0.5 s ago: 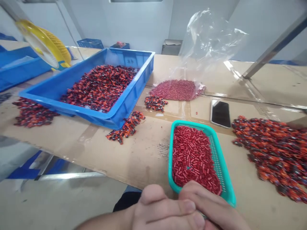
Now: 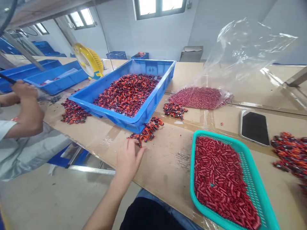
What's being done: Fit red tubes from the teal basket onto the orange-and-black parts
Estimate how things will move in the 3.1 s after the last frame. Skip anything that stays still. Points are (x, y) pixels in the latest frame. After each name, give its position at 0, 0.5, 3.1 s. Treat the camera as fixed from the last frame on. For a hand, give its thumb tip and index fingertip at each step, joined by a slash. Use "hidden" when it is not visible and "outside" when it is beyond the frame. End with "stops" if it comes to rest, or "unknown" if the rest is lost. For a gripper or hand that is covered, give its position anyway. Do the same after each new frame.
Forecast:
orange-and-black part: (138, 143) (143, 147) hidden
left hand: (144, 146)/(140, 144) (146, 152)/(143, 142) (155, 135)/(157, 136)

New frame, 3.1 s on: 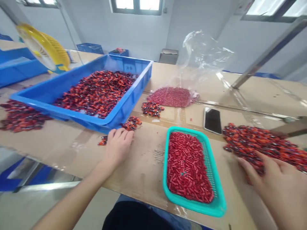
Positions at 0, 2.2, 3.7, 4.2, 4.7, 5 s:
orange-and-black part: hidden (198, 203) (191, 202) hidden hidden hidden
orange-and-black part: hidden hidden hidden hidden (129, 142) (139, 160)
left hand: (133, 137)/(135, 137) (176, 205)/(184, 218) (188, 202)/(181, 214) (125, 139)/(127, 136) (129, 140)/(128, 141) (138, 151)/(141, 152)

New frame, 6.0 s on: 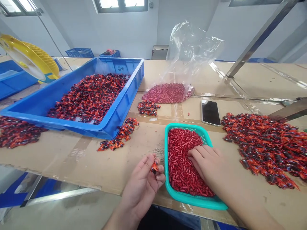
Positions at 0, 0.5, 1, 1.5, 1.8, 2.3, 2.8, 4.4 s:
orange-and-black part: (154, 169) (143, 170) (145, 157) (163, 127) (166, 131) (182, 154) (187, 158) hidden
left hand: (157, 154)/(154, 157) (144, 158)/(147, 159) (144, 147)/(148, 142) (162, 126)/(161, 119) (170, 128)/(167, 129) (189, 159)/(183, 150) (180, 158)/(186, 157) (146, 125)/(145, 119)
right hand: (194, 153)/(190, 157) (190, 156)/(188, 158) (187, 158)/(186, 161) (191, 145)/(188, 146) (196, 146)/(192, 144) unknown

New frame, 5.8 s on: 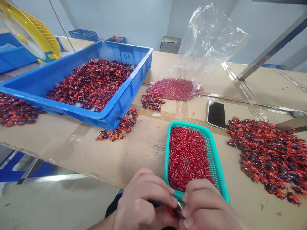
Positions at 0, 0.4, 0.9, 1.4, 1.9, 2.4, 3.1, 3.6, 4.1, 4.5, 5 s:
orange-and-black part: hidden hidden hidden hidden (153, 160) (174, 193) (178, 216) (198, 197) hidden hidden hidden
orange-and-black part: hidden hidden hidden hidden hidden hidden hidden hidden hidden (145, 133) (155, 162)

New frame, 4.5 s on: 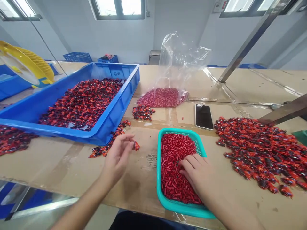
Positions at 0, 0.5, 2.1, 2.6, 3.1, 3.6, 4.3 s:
orange-and-black part: (136, 146) (145, 174) outside outside hidden hidden hidden
orange-and-black part: hidden hidden hidden hidden hidden (135, 127) (138, 173)
left hand: (135, 141)/(134, 136) (150, 176)/(150, 165) unknown
right hand: (183, 163)/(181, 167) (184, 172)/(187, 181) outside outside unknown

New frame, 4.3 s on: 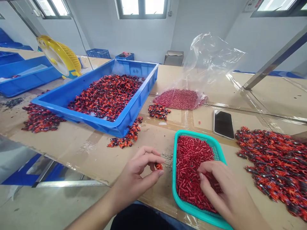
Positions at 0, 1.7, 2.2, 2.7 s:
left hand: (161, 170)/(167, 165) (193, 219)/(199, 212) (150, 121)/(148, 115) (155, 123)/(153, 117)

